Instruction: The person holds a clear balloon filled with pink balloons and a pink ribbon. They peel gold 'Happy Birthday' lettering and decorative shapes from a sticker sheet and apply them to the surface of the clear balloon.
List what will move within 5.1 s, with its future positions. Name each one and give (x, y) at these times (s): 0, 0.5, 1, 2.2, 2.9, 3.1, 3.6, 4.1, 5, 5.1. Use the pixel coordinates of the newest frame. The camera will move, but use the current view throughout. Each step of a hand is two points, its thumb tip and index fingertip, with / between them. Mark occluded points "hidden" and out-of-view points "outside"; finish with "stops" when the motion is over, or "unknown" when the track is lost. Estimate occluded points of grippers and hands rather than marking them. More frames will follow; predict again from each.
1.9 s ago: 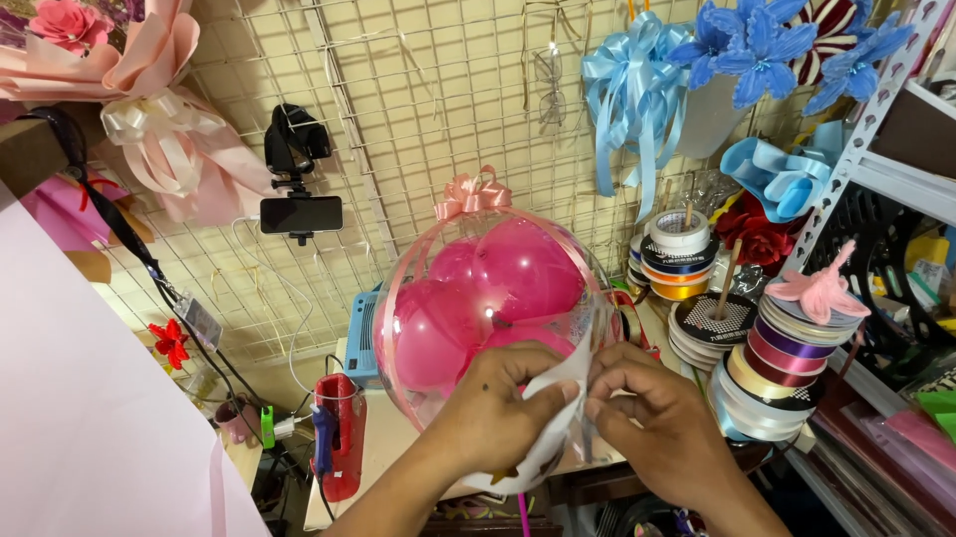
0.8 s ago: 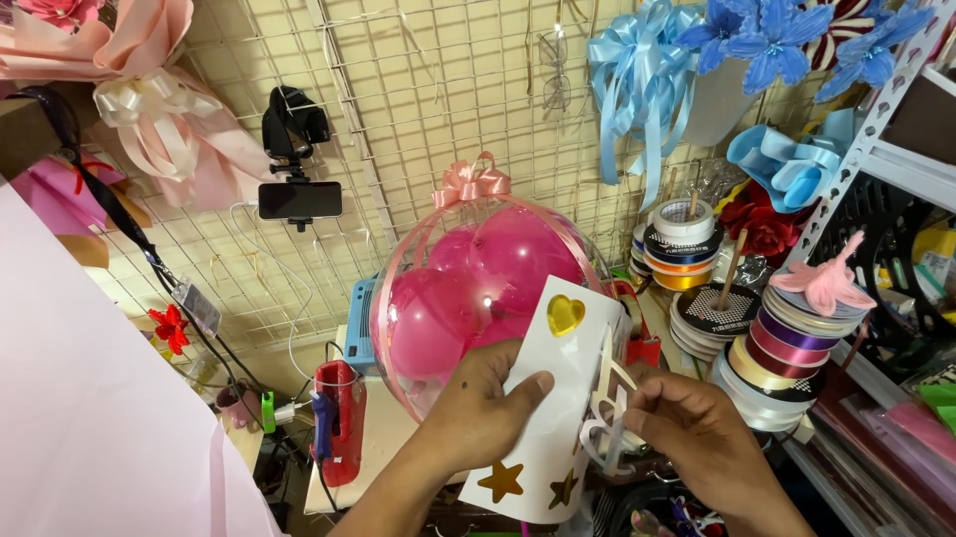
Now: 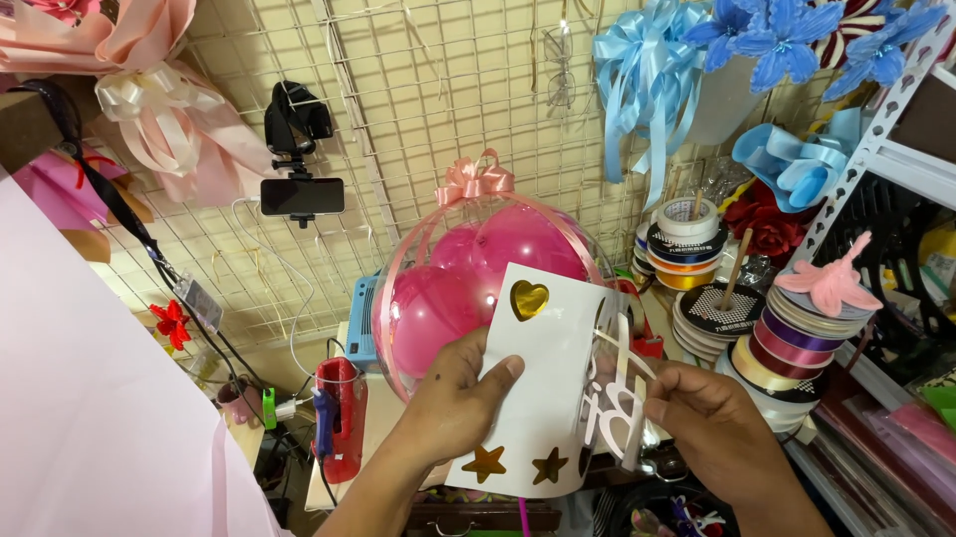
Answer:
white sticker sheet with gold shapes: (535, 382) (523, 376) (517, 372) (505, 374) (499, 375) (489, 368) (461, 295) (490, 324) (583, 391) (589, 392)
gold Happy Birthday lettering on clear film: (615, 391) (616, 385) (622, 385) (628, 392) (635, 382) (642, 367) (631, 262) (571, 169) (698, 213) (706, 210)
left hand: (519, 359)/(540, 342) (500, 349)/(520, 327) (479, 338)/(501, 320) (436, 322)/(418, 348) (410, 319)/(411, 327) (395, 312)/(394, 321) (354, 296)/(354, 310) (425, 394)/(397, 376) (531, 316)/(528, 322) (516, 312)/(514, 314)
right hand: (646, 405)/(648, 414) (662, 402)/(662, 405) (681, 401)/(678, 401) (708, 407)/(684, 363) (725, 393)/(717, 384) (742, 381)/(735, 375) (727, 256)/(713, 251) (622, 94)/(616, 119) (795, 134)/(780, 154) (822, 148)/(807, 169)

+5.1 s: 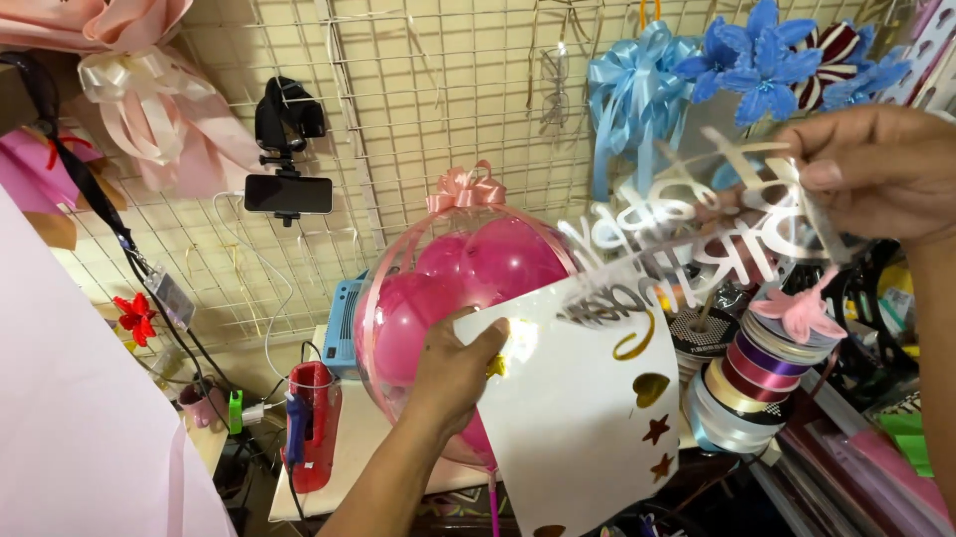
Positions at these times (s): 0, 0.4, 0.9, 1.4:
white sticker sheet with gold shapes: (575, 403) (541, 368) (509, 352) (632, 429)
gold Happy Birthday lettering on clear film: (695, 231) (718, 224) (687, 164) (656, 199)
left hand: (507, 321)/(504, 322) (457, 314)/(441, 313) (438, 375)/(436, 354) (504, 478)/(554, 465)
right hand: (805, 180)/(790, 199) (818, 193)/(781, 190) (778, 137)/(716, 122) (740, 115)/(681, 132)

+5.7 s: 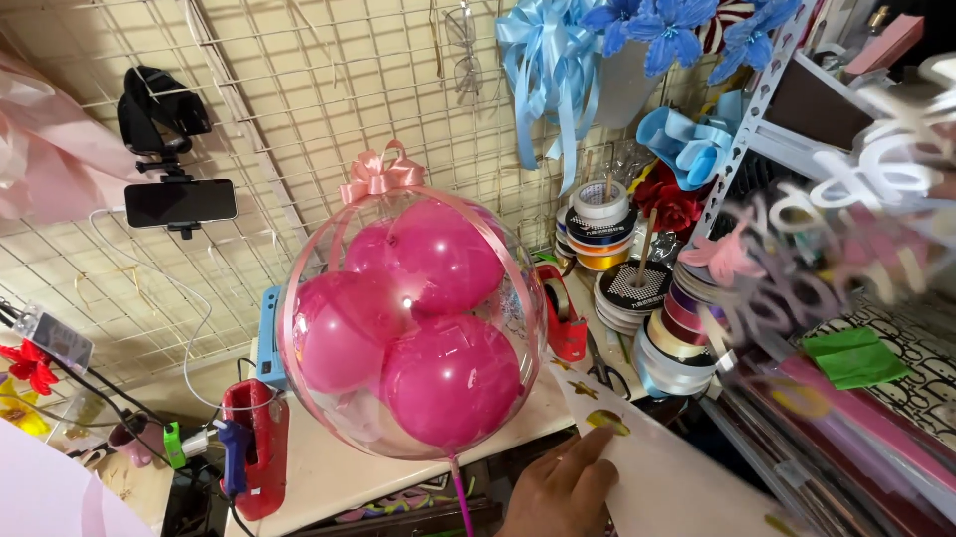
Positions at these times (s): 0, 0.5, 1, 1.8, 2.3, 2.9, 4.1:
white sticker sheet with gold shapes: (672, 474) (646, 395) (591, 302) (585, 393) (582, 493) stops
gold Happy Birthday lettering on clear film: hidden hidden (917, 262) (738, 271) (699, 240) (677, 250) (725, 238)
left hand: (597, 479)/(594, 481) (610, 398)/(624, 391) (577, 352)/(568, 326) (567, 307)/(573, 312) (707, 282)/(684, 231) (687, 214)/(666, 235) (718, 155)/(702, 170)

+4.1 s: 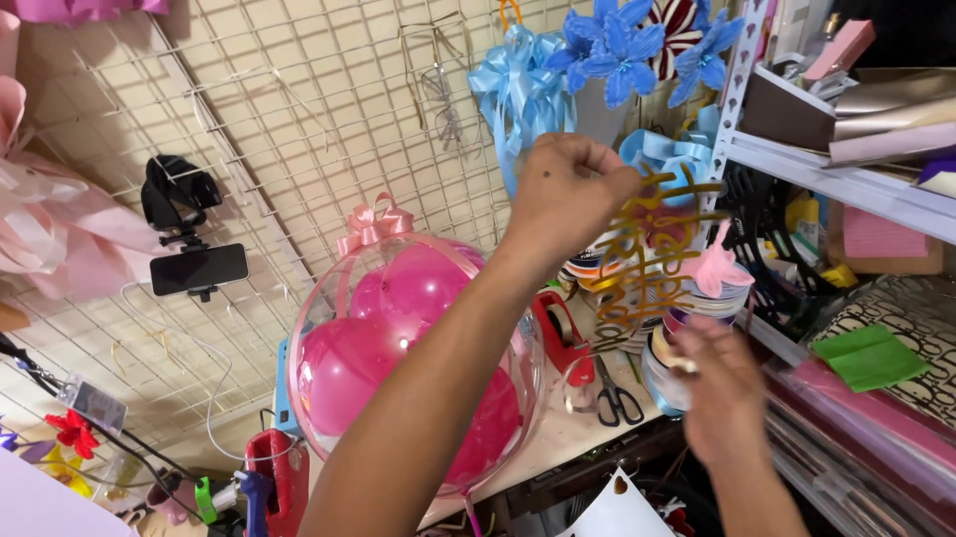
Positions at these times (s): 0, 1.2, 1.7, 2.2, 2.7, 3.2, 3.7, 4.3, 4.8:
clear balloon filled with pink balloons: (406, 351) (406, 351) (406, 351) (422, 362) (446, 352) (453, 361) (471, 365) (458, 359) (449, 356)
gold Happy Birthday lettering on clear film: (650, 251) (475, 277) (533, 354) (580, 434) (600, 430) (623, 453) (643, 474) (600, 431) (565, 471)
left hand: (632, 179)/(620, 194) (344, 337)/(339, 332) (236, 470)/(299, 439) (401, 450)/(345, 379) (410, 511)/(410, 507) (495, 531)/outside (494, 536)/outside (498, 516)/(499, 518) (480, 517)/(479, 522)
right hand: (685, 338)/(690, 327) (568, 239)/(569, 243) (548, 318)/(541, 324) (616, 353)/(620, 357) (649, 365)/(654, 382) unknown

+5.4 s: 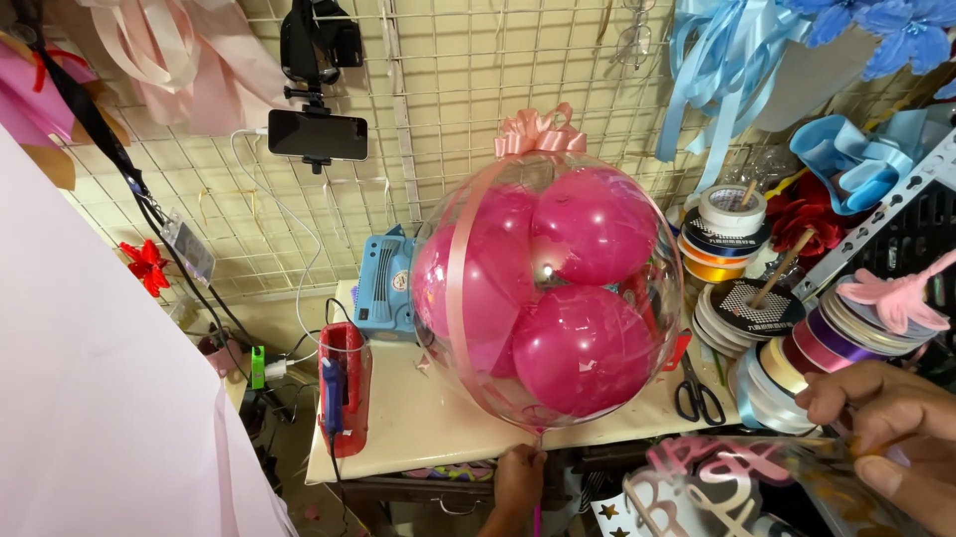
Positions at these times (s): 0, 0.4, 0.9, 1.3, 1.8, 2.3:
clear balloon filled with pink balloons: (547, 291) (547, 292) (540, 276) (554, 280) (535, 268) (544, 271)
left hand: (543, 453)/(538, 462) (549, 461)/(536, 471) (541, 459)/(539, 472) (547, 480)/(545, 483) (543, 466)/(546, 483) (547, 465)/(544, 473)
right hand: (855, 459)/(860, 467) (855, 457)/(858, 458) (850, 455)/(850, 458) (851, 455)/(851, 461) (848, 456)/(842, 461) (846, 453)/(844, 459)

